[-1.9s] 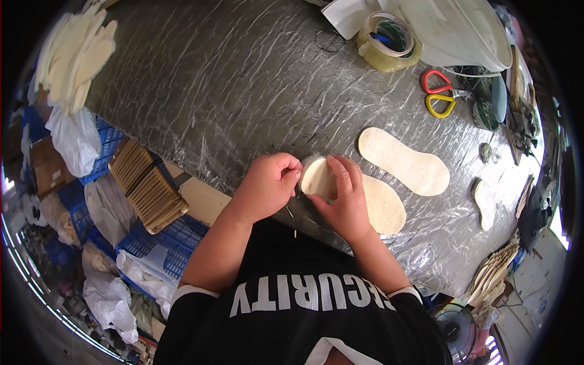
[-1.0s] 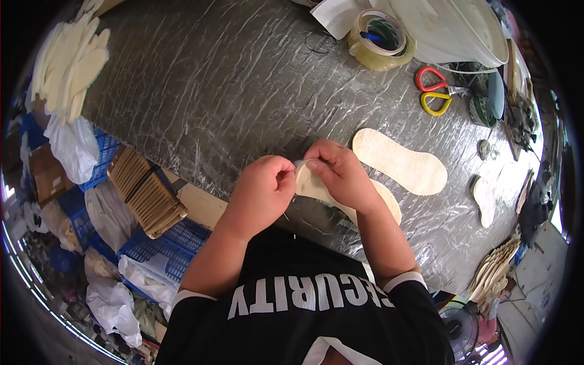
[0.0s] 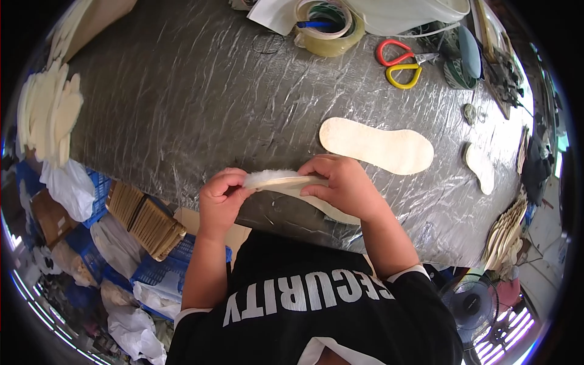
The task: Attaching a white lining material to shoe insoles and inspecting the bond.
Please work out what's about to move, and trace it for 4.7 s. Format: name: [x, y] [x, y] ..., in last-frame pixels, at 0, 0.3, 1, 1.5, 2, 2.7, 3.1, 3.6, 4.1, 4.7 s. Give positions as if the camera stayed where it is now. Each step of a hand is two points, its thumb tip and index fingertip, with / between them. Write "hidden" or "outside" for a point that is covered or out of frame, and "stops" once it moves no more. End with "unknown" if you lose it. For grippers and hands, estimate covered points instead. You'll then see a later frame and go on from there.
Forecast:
cream insole with white fluffy lining: [299, 188] [302, 191] [314, 205] [307, 217] [280, 207] [303, 208] [302, 206] [302, 182] [299, 182] [264, 187]
left hand: [253, 189]/[247, 185] [250, 186]/[245, 181] [286, 210]/[281, 180] [265, 199]/[256, 188] [263, 205]/[254, 195] [269, 210]/[266, 206] [288, 210]/[290, 202] [281, 213]/[278, 202] [291, 182]/[299, 144] [266, 197]/[261, 159]
right hand: [305, 194]/[303, 174] [294, 190]/[296, 175] [297, 174]/[286, 182] [287, 188]/[273, 194] [291, 217]/[300, 211] [319, 223]/[323, 198] [308, 215]/[317, 208] [356, 217]/[359, 194] [283, 185]/[304, 142] [392, 169]/[395, 157]

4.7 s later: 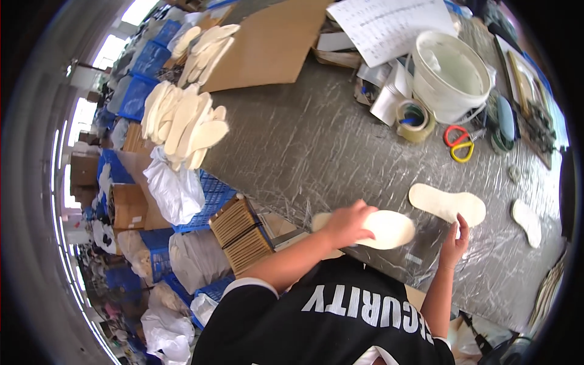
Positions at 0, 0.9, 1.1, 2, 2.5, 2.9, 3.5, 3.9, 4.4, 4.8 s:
cream insole: [447, 204] [425, 210] [421, 217] [369, 187] [374, 223] [403, 242] [420, 255] [424, 258] [424, 256] [430, 255]
white fluffy lining piece: [527, 222] [527, 222] [527, 222] [415, 253] [428, 259] stops
left hand: [366, 236]/[368, 208] [385, 175]/[384, 169] [378, 189]/[383, 174] [349, 206]/[351, 190] [346, 228]/[360, 242] [372, 269]/[407, 220] [391, 267]/[431, 234] [396, 271]/[434, 238] [397, 274]/[435, 240] [402, 271]/[439, 239]
right hand: [456, 226]/[459, 217] [465, 231]/[465, 228] [499, 235]/[502, 230] [373, 260]/[375, 255] [398, 247]/[399, 234] [429, 253]/[424, 241] [435, 274]/[433, 263] [435, 272]/[438, 262] [434, 274]/[440, 260] [438, 275]/[448, 272]

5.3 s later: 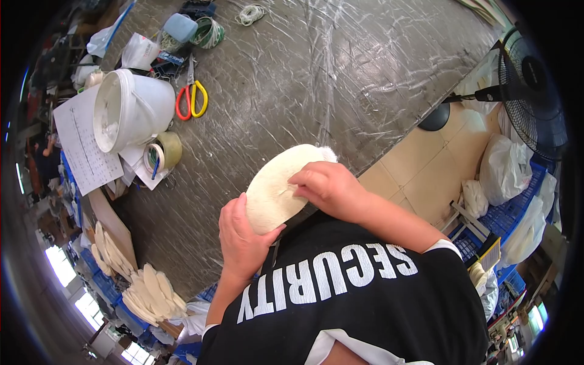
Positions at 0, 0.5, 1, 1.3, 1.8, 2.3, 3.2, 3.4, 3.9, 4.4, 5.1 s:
cream insole: [276, 190] [267, 191] [281, 200] [285, 190] [285, 189] [285, 190] [289, 187] [291, 187] [292, 188] [291, 195] [289, 201]
white fluffy lining piece: [327, 154] [327, 154] [327, 154] [327, 154] [327, 154] [327, 154] [327, 154] [327, 154] [327, 154] [290, 183] [287, 189]
left hand: [278, 227]/[242, 193] [266, 228]/[231, 194] [268, 233]/[246, 196] [273, 223]/[253, 188] [272, 223]/[254, 186] [271, 222]/[253, 186] [277, 222]/[257, 183] [280, 221]/[260, 183] [291, 222]/[267, 185] [281, 219]/[260, 197] [263, 216]/[260, 215]
right hand: [299, 191]/[298, 179] [359, 150]/[363, 149] [421, 194]/[425, 194] [376, 177]/[367, 162] [338, 179]/[322, 161] [336, 178]/[321, 164] [337, 181]/[323, 164] [337, 181]/[324, 164] [322, 208]/[306, 165] [324, 208]/[297, 168] [313, 218]/[282, 180]

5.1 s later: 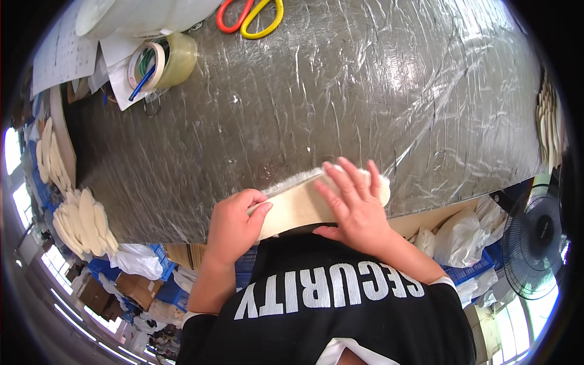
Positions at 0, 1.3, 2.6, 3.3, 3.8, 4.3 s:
white fluffy lining piece: [297, 179] [273, 192] [278, 181] [277, 182] [286, 180] [285, 172]
left hand: [265, 207]/[260, 203] [259, 208]/[264, 206] [262, 210]/[267, 208] [269, 219]/[264, 207] [258, 218]/[253, 210] [241, 202]/[232, 190]
right hand: [321, 233]/[316, 183] [304, 222]/[268, 184] [305, 222]/[274, 184] [301, 220]/[268, 192] [305, 198]/[289, 153] [313, 194]/[302, 156]

